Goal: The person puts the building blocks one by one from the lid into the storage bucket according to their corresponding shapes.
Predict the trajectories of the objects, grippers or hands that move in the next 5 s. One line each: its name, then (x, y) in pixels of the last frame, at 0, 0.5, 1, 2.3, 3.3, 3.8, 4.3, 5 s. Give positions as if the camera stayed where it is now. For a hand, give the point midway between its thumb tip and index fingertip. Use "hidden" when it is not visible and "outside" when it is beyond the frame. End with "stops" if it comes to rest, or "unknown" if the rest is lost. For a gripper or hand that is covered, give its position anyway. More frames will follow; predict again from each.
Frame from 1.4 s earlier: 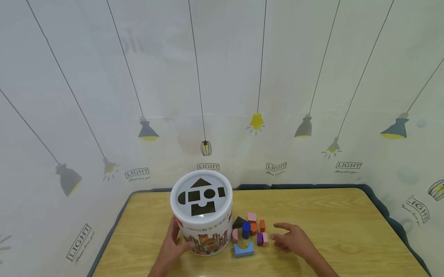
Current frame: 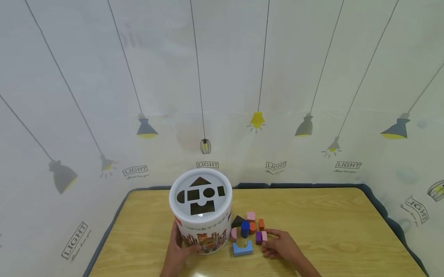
pink rectangular block: (264, 236) (263, 231) (258, 223) (243, 197) (228, 190) (227, 186) (224, 185) (222, 191)
right hand: (262, 232) (261, 227) (255, 218) (238, 195) (225, 188) (224, 185) stops

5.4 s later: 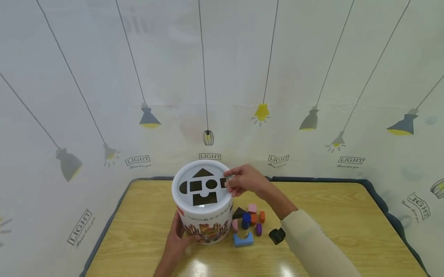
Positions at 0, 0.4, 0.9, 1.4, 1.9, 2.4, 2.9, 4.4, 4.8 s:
right hand: (224, 178) (225, 178) (234, 180) (242, 185) (251, 195) (254, 204) (254, 215) (256, 222) (257, 222)

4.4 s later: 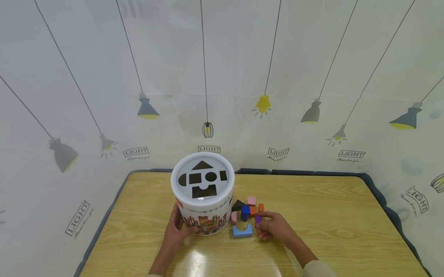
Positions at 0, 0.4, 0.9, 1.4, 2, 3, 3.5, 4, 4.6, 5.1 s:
purple rectangular block: (258, 220) (258, 219) (259, 214) (258, 203) (248, 201) (241, 190) (239, 187) (237, 182) (230, 178) (226, 173)
right hand: (255, 215) (256, 215) (256, 210) (255, 200) (246, 198) (239, 188) (237, 184) (235, 179) (229, 177) (225, 172)

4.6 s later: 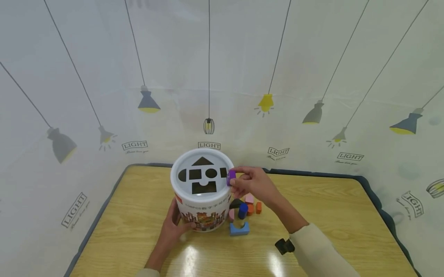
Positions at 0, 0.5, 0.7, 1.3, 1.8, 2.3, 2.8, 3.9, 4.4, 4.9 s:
purple rectangular block: (232, 176) (227, 171) (226, 170) (225, 167) (225, 169) hidden hidden hidden hidden hidden
right hand: (229, 175) (225, 170) (225, 170) (222, 167) (223, 170) (223, 169) (231, 168) (251, 184) (257, 192) (256, 197)

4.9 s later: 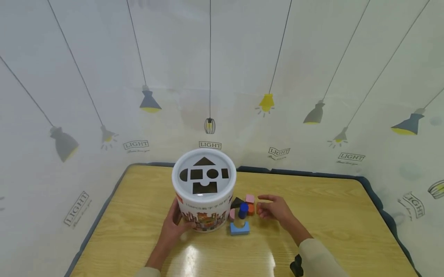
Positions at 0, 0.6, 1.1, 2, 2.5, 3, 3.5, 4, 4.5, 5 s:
orange rectangular block: (259, 208) (259, 206) (260, 204) (252, 195) (245, 191) (242, 189) (241, 188) (239, 185) (235, 182) (231, 176)
right hand: (257, 197) (256, 202) (257, 200) (248, 193) (241, 189) (238, 188) (236, 187) (235, 184) (230, 181) (228, 175)

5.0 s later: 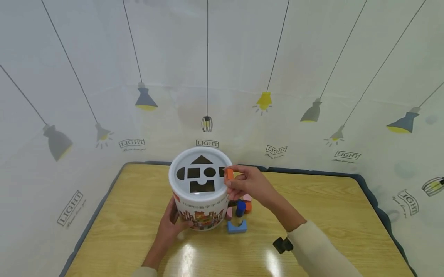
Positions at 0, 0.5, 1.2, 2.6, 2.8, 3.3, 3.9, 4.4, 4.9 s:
orange rectangular block: (229, 175) (227, 168) (222, 166) hidden hidden hidden hidden hidden hidden
right hand: (225, 174) (223, 169) (220, 167) (231, 172) (234, 174) (237, 189) (235, 207) (235, 216) (234, 224)

